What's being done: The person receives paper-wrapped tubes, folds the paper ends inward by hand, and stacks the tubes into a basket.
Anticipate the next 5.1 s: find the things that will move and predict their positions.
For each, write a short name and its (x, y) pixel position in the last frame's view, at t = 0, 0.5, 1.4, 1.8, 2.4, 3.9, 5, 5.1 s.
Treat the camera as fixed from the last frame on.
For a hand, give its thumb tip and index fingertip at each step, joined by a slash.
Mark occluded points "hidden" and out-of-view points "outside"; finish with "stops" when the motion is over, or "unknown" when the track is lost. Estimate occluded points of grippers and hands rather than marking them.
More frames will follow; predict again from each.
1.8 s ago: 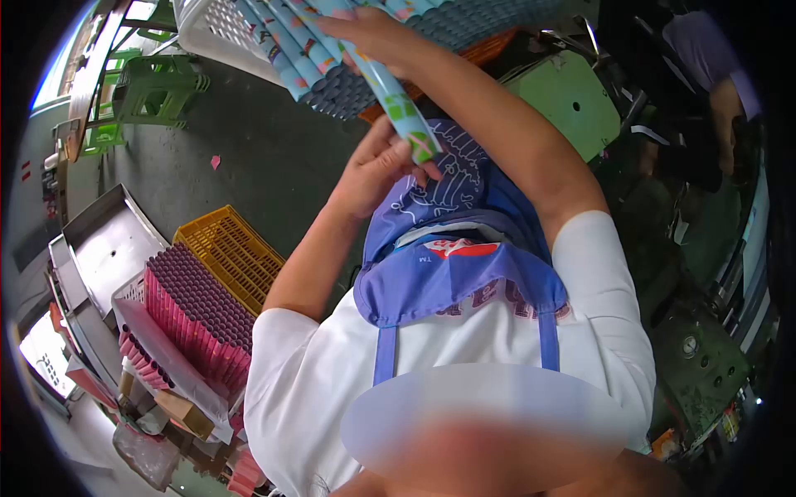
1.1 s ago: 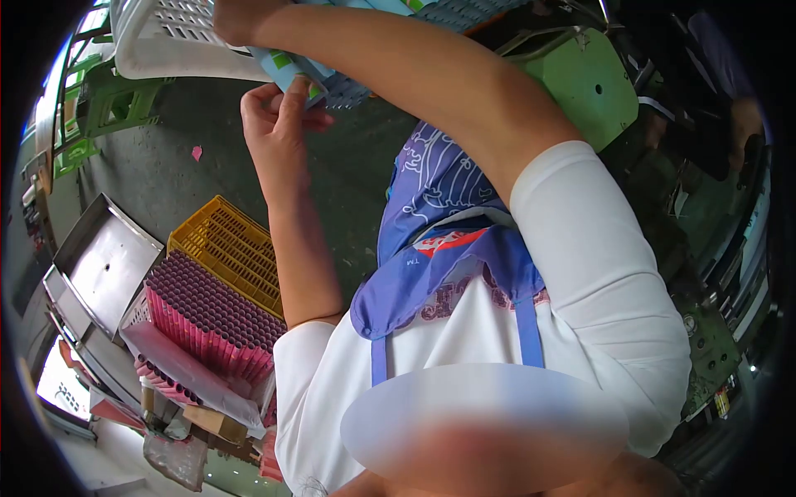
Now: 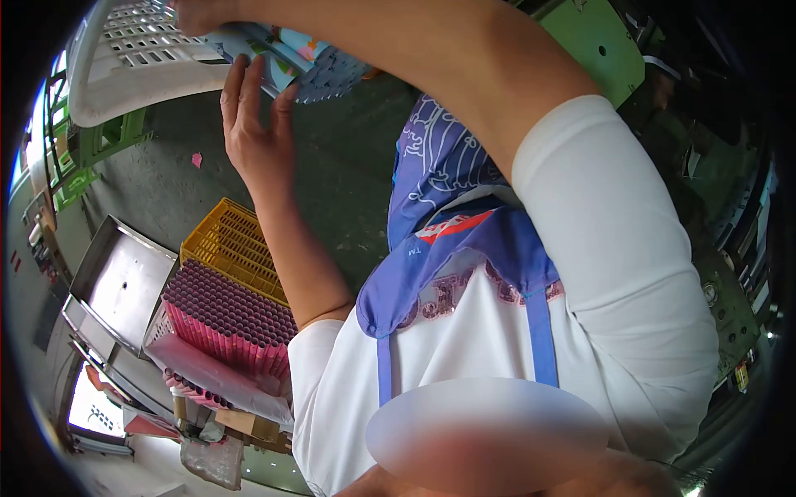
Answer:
light blue patterned paper-wrapped tube: (228, 41) (212, 30) hidden hidden hidden hidden hidden hidden
light blue patterned paper-wrapped tube: hidden hidden (700, 278) (690, 302) (708, 127) (677, 44) (710, 80) (660, 49)
left hand: (293, 84)/(260, 58) (283, 94)/(256, 62) (588, 185)/(594, 170) (582, 207)/(590, 198) (588, 172)/(592, 163) unknown
right hand: (189, 9)/outside outside (707, 272)/(708, 275) (684, 300)/(686, 296) (708, 125)/(706, 113) (659, 69)/(656, 74) (656, 86)/(663, 94) (652, 90)/(661, 97)

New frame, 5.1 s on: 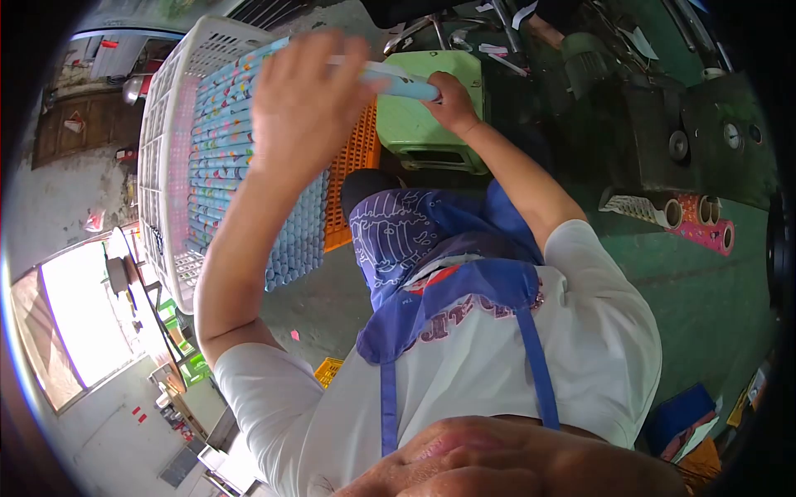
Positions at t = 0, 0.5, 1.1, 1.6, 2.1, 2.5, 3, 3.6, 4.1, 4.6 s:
light blue patterned paper-wrapped tube: (376, 76) (352, 114) (372, 122) (378, 141) (368, 143) (362, 175) (245, 238) (237, 277) (233, 269) (229, 273)
left hand: (367, 84)/(362, 59) (279, 122)/(307, 102) (324, 142)/(333, 120) (320, 181)/(314, 158) (320, 177)/(310, 163) (327, 190)/(316, 174) (297, 249)/(292, 236) (261, 274)/(264, 268) (264, 286)/(248, 287) (260, 282)/(247, 279)
right hand: (419, 97)/(429, 90) (419, 111)/(430, 103) (421, 110)/(422, 98) (404, 130)/(398, 121) (406, 138)/(404, 126) (395, 176)/(392, 159) (239, 235)/(250, 222) (233, 247)/(236, 239) (221, 253)/(222, 243) (217, 256)/(214, 250)

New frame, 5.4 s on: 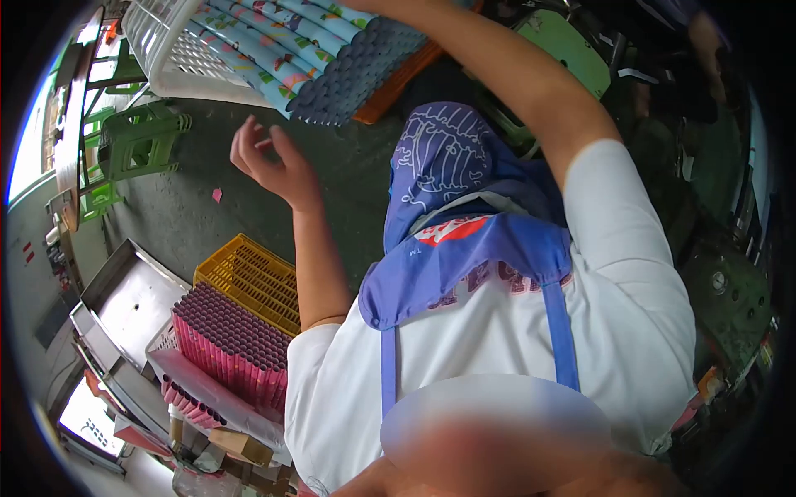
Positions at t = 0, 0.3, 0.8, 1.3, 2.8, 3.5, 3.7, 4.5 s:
light blue patterned paper-wrapped tube: hidden hidden hidden hidden (694, 278) (642, 75) (630, 54) (628, 44)

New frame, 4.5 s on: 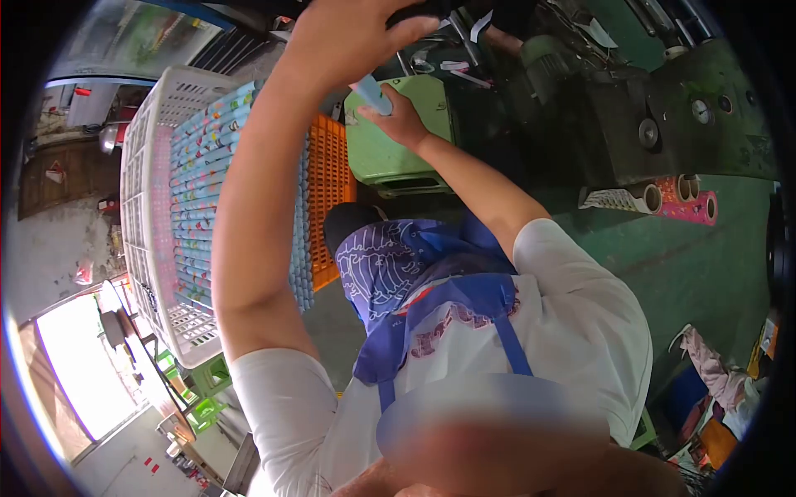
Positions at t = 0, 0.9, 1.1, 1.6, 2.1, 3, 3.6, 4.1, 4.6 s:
light blue patterned paper-wrapped tube: (362, 84) (368, 144) (354, 164) (359, 183) (325, 208) (246, 295) (233, 301) (227, 300) (222, 294)
left hand: (437, 15)/outside (321, 180)/(321, 161) (324, 201)/(323, 188) (324, 233)/(316, 218) (286, 240)/(278, 224) (252, 327)/(237, 327) stops
right hand: (358, 111)/(370, 101) (394, 140)/(393, 131) (390, 175)/(384, 163) (383, 183)/(372, 174) (352, 223)/(344, 208) (223, 308)/(224, 294) (209, 298)/(212, 288) (203, 298)/(200, 290) unknown

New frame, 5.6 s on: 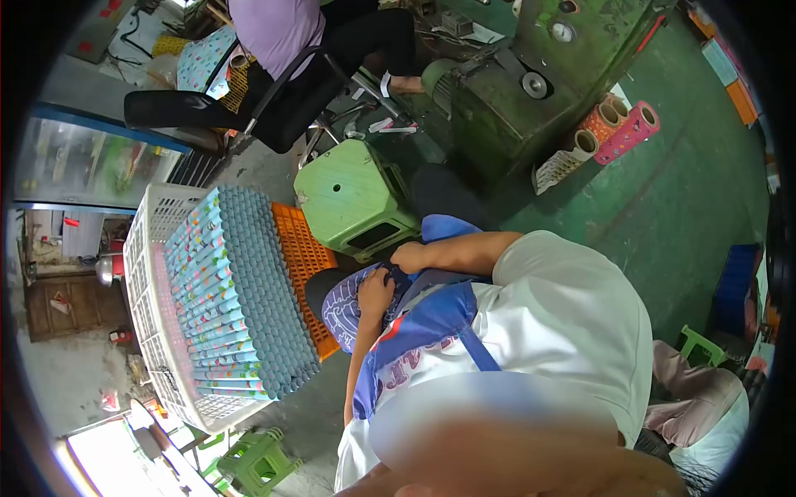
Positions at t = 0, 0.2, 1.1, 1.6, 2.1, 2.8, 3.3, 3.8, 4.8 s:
light blue patterned paper-wrapped tube: hidden hidden hidden (520, 32) (552, 53) (299, 160) (305, 168) (286, 161) (302, 210)
left hand: (391, 279)/(386, 272) (393, 278)/(388, 271) (392, 281)/(387, 272) (393, 276)/(389, 271) (392, 276)/(388, 269) (387, 278)/(383, 271) (321, 257)/(319, 252) (225, 121)/(227, 103) (284, 235)/(282, 219)
right hand: (404, 267)/(400, 266) (405, 266)/(401, 265) (410, 169)/(407, 166) (493, 10)/(497, 3) (546, 58)/(551, 52) (295, 164)/(295, 154) (298, 171)/(302, 163) (295, 186)/(295, 173) (325, 200)/(318, 190)

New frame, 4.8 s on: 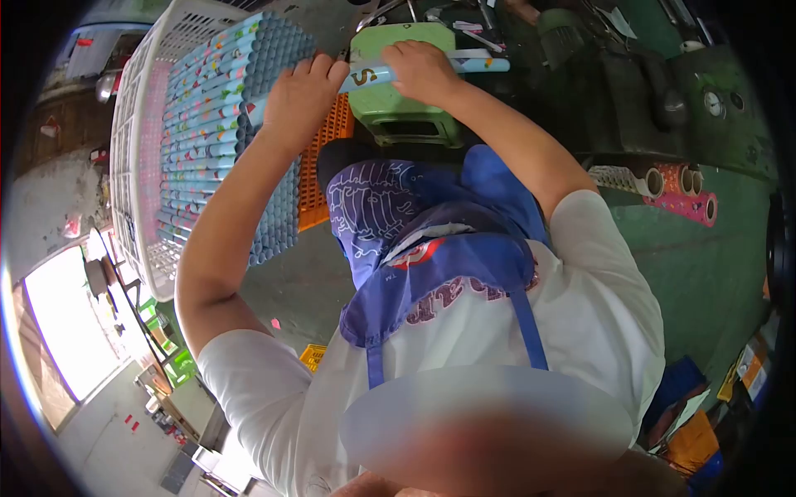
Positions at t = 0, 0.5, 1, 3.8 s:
light blue patterned paper-wrapped tube: (371, 77) (316, 129) (305, 151) (189, 250)
left hand: (328, 95)/(334, 75) (297, 142)/(298, 127) (288, 163)/(284, 141) (232, 265)/(205, 275)
right hand: (395, 75)/(393, 60) (363, 113)/(356, 100) (333, 148)/(328, 132) (212, 146)/(214, 142)

